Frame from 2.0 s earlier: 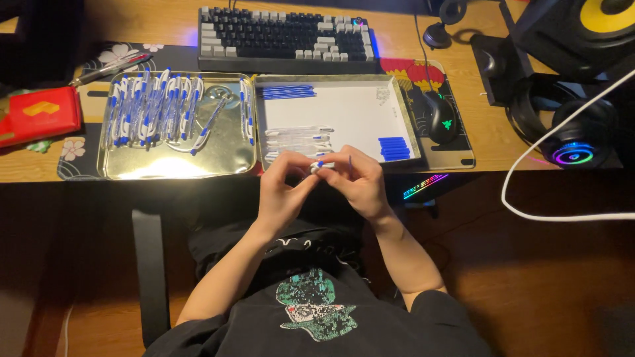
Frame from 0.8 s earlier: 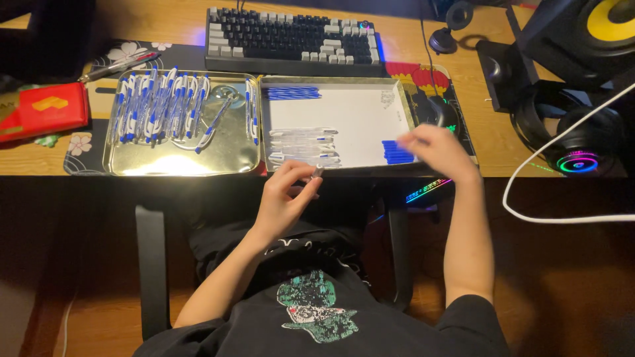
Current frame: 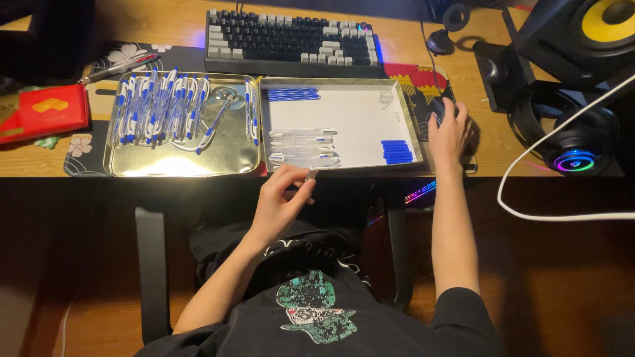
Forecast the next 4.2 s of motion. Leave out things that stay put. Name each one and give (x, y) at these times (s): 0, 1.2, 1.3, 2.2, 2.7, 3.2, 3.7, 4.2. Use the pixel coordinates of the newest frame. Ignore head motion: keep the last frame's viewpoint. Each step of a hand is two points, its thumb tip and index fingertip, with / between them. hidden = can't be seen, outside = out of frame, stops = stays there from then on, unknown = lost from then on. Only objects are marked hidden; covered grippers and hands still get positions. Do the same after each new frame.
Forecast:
clear pen barrel with white clip: (311, 178) (307, 195) (305, 197) (300, 187) (232, 135) (237, 132) (243, 127) (242, 129)
black computer mouse: (442, 115) (438, 113) (438, 114) (438, 114) (424, 118) (433, 117) (442, 121) (440, 120)
left hand: (312, 182)/(315, 171) (308, 186)/(307, 165) (303, 184)/(301, 157) (281, 171)/(279, 157) (221, 144)/(211, 144) (235, 156)/(229, 147) (249, 154)/(240, 139) (246, 132)/(240, 125)
right hand: (433, 116)/(444, 100) (433, 115)/(444, 101) (433, 115)/(444, 101) (432, 116)/(442, 100) (419, 120)/(426, 102) (428, 121)/(436, 104) (435, 124)/(445, 108) (432, 120)/(442, 105)

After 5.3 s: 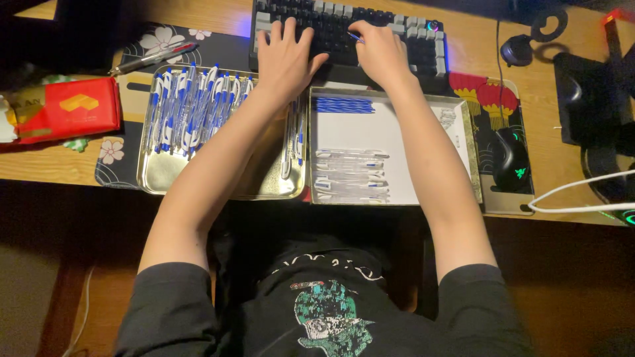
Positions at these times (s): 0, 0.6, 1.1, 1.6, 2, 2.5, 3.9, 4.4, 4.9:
clear pen barrel with white clip: (289, 142) (289, 142) (289, 142) (289, 142) (289, 142) (289, 142) (289, 142) (290, 151) (273, 133)
thin blue ink refill: (354, 37) (358, 45) (373, 35) (356, 42) (377, 25) (363, 43) (488, 75) (495, 176) (465, 197)
left hand: (325, 54)/(305, 34) (299, 46)/(302, 27) (284, 50)/(303, 12) (287, 43)/(304, 12) (286, 43)/(298, 23) (285, 43)/(301, 16) (323, 111)/(323, 114) (300, 118)/(299, 128) (268, 159)/(263, 129)
right hand: (364, 41)/(351, 27) (353, 49)/(355, 32) (374, 41)/(362, 29) (359, 47)/(347, 33) (380, 33)/(365, 24) (355, 48)/(364, 30) (477, 73)/(461, 72) (486, 165)/(481, 193) (458, 189)/(439, 200)

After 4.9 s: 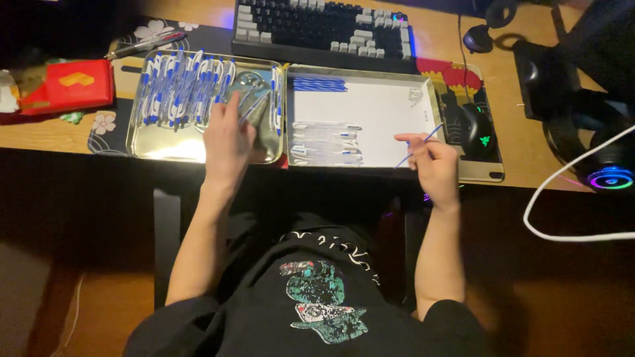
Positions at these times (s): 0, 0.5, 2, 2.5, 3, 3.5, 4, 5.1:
clear pen barrel with white clip: (252, 108) (304, 180) (352, 71) (351, 95) (318, 127) hidden hidden hidden
thin blue ink refill: (420, 145) (362, 182) hidden hidden (332, 122) (370, 122) (423, 74) (461, 112)
thin blue ink refill: hidden hidden (356, 181) (361, 191) (342, 171) (332, 152) (345, 134) (324, 87)
left hand: (246, 127)/(239, 96) (299, 165)/(300, 154) (345, 191)/(350, 195) (348, 200)/(351, 204) (334, 182)/(341, 185) (322, 170)/(329, 173) (315, 144)/(316, 148) (308, 92)/(301, 93)
right hand: (412, 136)/(399, 152) (358, 179)/(339, 177) (359, 85)/(352, 79) (355, 96)/(341, 94) (327, 137)/(325, 128) (344, 139)/(334, 135) (420, 87)/(424, 90) (469, 115)/(477, 105)

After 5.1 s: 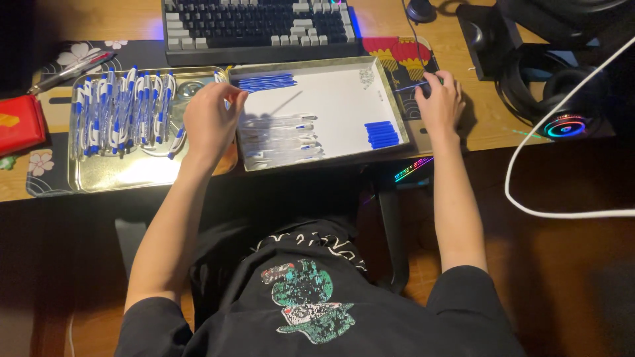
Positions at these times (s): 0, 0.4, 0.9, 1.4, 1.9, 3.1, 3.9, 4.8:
thin blue ink refill: (411, 87) (409, 86) (409, 86) (408, 86) (420, 68) (423, 53) (425, 59) (418, 66)
left hand: (247, 95)/(239, 97) (245, 94)/(239, 96) (241, 95)/(236, 98) (242, 95)/(237, 98) (241, 95)/(236, 97) (233, 81)/(234, 88) (214, 108)/(204, 105) (214, 103)/(211, 91)
right hand: (419, 89)/(425, 77) (416, 89)/(423, 77) (415, 89)/(422, 77) (418, 87)/(417, 78) (427, 80)/(426, 74) (425, 73)/(420, 63) (430, 70)/(426, 68) (422, 75)/(424, 74)

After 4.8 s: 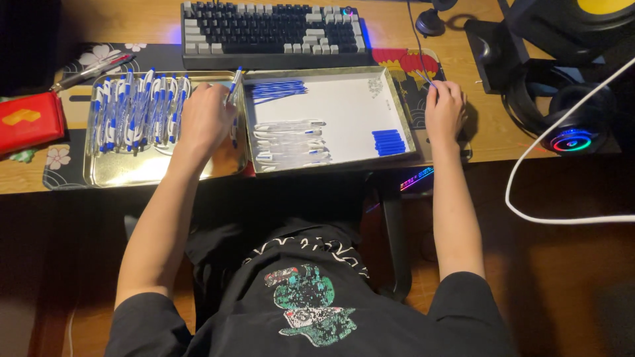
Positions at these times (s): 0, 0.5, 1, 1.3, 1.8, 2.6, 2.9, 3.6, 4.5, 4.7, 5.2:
thin blue ink refill: (428, 77) (428, 79) (455, 70) (423, 124) (352, 166) (358, 157) (375, 160) (379, 119) (343, 183) (348, 166) (334, 141)
clear pen barrel with white clip: (231, 92) (234, 86) (255, 81) (310, 121) (313, 147) (322, 162) (330, 174) (304, 185) (305, 178) (303, 166) (302, 150)
blue pen plunger: (240, 69) (249, 62) (271, 51) (332, 101) (296, 113) (325, 152) (338, 170) (384, 133) stops
left hand: (229, 105)/(226, 94) (231, 98)/(228, 83) (254, 86)/(260, 81) (314, 128)/(305, 115) (310, 140)/(311, 128) (324, 172)/(321, 161) (333, 184)/(335, 174) (308, 187)/(309, 180) (287, 174)/(281, 154) (275, 169)/(275, 154) (309, 183)/(315, 180)
right hand: (432, 86)/(434, 85) (432, 87)/(433, 85) (451, 75)/(447, 73) (400, 106)/(387, 111) (328, 154)/(320, 146) (336, 157)/(324, 151) (338, 164)/(334, 160) (379, 129)/(379, 125) (331, 190)/(324, 178) (337, 175)/(330, 167) (303, 153)/(303, 142)

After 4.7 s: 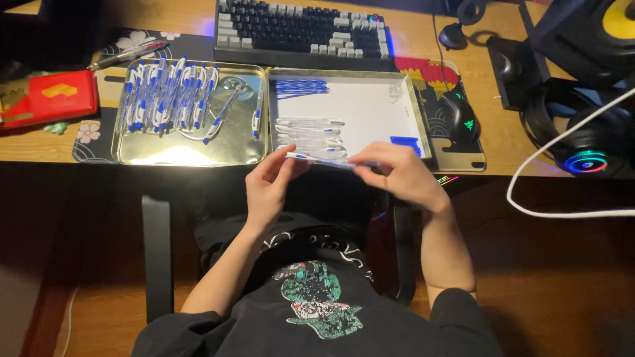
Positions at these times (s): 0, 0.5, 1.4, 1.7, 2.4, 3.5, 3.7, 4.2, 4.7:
thin blue ink refill: (367, 165) (355, 140) (316, 133) (357, 106) (416, 75) (395, 74) (399, 71) (429, 73) (448, 95)
clear pen barrel with white clip: (322, 161) (323, 145) (303, 141) hidden hidden hidden hidden hidden hidden
thin blue ink refill: hidden (323, 175) (370, 214) (326, 174) (330, 156) (300, 93) (302, 93) (302, 99) (302, 99)
left hand: (295, 162)/(297, 148) (326, 180)/(331, 178) (346, 225)/(350, 223) (324, 186)/(329, 191) (322, 182)/(327, 185) (268, 88)/(270, 90) (275, 83)/(276, 87) (274, 82)/(262, 89) (235, 115)/(221, 107)
right hand: (355, 173)/(350, 164) (323, 149)/(324, 138) (317, 149)/(320, 142) (338, 121)/(323, 120) (372, 95)/(373, 92) (407, 85)/(407, 89) (405, 80)/(407, 83) (433, 80)/(431, 87) (447, 104)/(453, 93)

